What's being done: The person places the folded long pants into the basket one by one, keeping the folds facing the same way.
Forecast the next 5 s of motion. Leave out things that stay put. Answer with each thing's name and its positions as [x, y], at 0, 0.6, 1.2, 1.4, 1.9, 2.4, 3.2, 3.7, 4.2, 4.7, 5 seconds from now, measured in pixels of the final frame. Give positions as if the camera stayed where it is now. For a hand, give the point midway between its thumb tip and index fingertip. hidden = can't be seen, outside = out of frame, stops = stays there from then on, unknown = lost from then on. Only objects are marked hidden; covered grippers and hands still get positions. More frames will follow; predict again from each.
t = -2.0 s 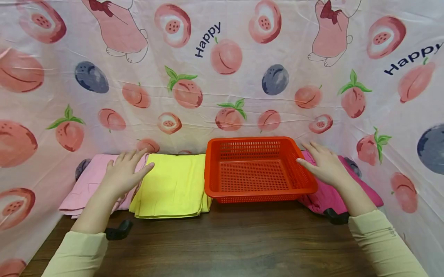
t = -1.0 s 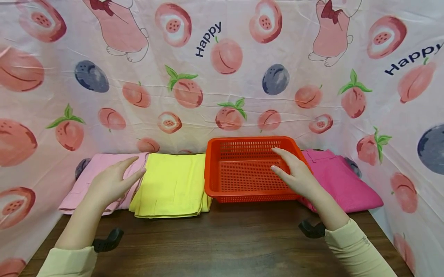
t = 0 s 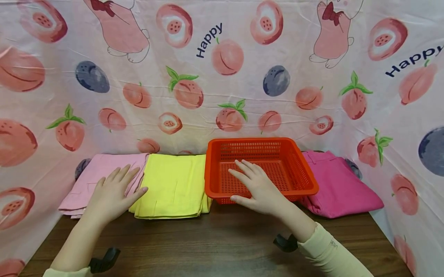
left hand: [137, 178] [139, 186] [141, 194] [141, 196] [142, 197] [140, 197] [139, 196] [138, 195] [138, 195] [134, 193] [137, 196]
right hand: [222, 183] [206, 196] [192, 211] [187, 218] [180, 226] [184, 214] [181, 212] [181, 208] [179, 204] stops

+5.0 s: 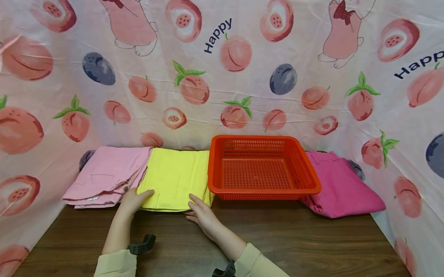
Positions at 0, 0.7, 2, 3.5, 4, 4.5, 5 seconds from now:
folded yellow pants: [176, 179] [176, 179] [172, 178] [152, 175] [148, 176] [147, 185] [145, 187]
left hand: [140, 189] [141, 185] [140, 179] [133, 175] [132, 177] [124, 179] [112, 182]
right hand: [182, 197] [179, 197] [175, 199] [173, 197] [168, 198] [167, 200] [172, 195]

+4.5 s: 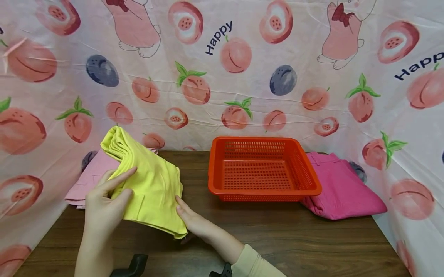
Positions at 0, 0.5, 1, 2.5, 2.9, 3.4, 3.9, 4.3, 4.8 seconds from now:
folded yellow pants: [148, 185] [145, 186] [147, 187] [164, 175] [174, 173] [187, 170] [201, 166] [209, 162] [218, 161]
left hand: [125, 179] [114, 182] [108, 180] [111, 170] [124, 166] [130, 161] [135, 162] [143, 160] [174, 159]
right hand: [168, 200] [172, 195] [171, 193] [189, 174] [198, 172] [209, 170] [221, 168] [227, 167] [233, 165]

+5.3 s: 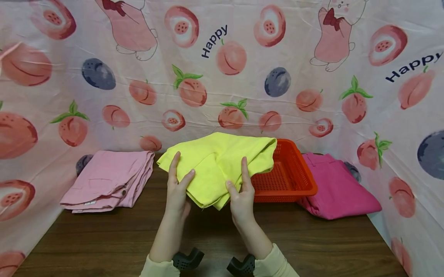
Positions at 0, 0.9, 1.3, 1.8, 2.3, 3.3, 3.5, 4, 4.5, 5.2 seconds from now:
folded yellow pants: [216, 165] [214, 165] [214, 165] [215, 166] [216, 169] [228, 180] [230, 182] [233, 182] [239, 176] [247, 170]
left hand: [179, 161] [180, 159] [180, 159] [180, 159] [172, 159] [184, 162] [187, 163] [191, 160] [194, 157] [206, 157]
right hand: [227, 169] [237, 167] [253, 161] [264, 159] [272, 155] [258, 166] [255, 169] [254, 172] [262, 165] [272, 160]

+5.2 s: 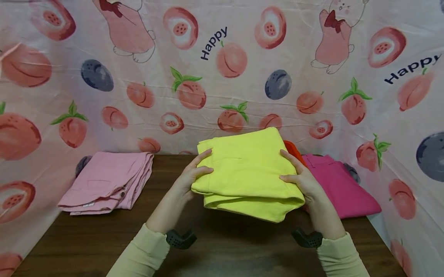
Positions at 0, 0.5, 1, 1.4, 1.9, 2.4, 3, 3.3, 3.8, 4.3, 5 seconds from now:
folded yellow pants: [246, 172] [248, 168] [250, 164] [256, 161] [261, 161] [262, 163] [261, 165] [260, 166] stops
left hand: [205, 158] [208, 158] [211, 153] [216, 149] [222, 149] [225, 149] [226, 153] [225, 156] [224, 157] [224, 158] [224, 161]
right hand: [271, 162] [271, 158] [274, 155] [278, 153] [281, 152] [281, 154] [279, 159] [278, 160] [277, 161] [276, 164] [273, 167]

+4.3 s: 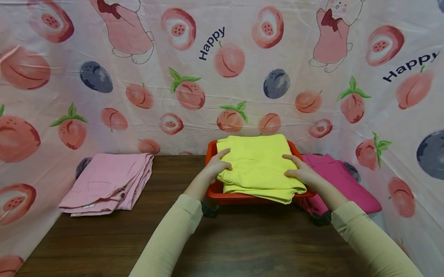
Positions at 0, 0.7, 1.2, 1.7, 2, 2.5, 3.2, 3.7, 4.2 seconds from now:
left hand: [224, 158] [224, 161] [223, 163] [225, 168] [224, 171] [223, 172] [224, 175] [228, 175] [231, 180]
right hand: [275, 164] [273, 167] [271, 169] [272, 174] [270, 177] [269, 179] [268, 181] stops

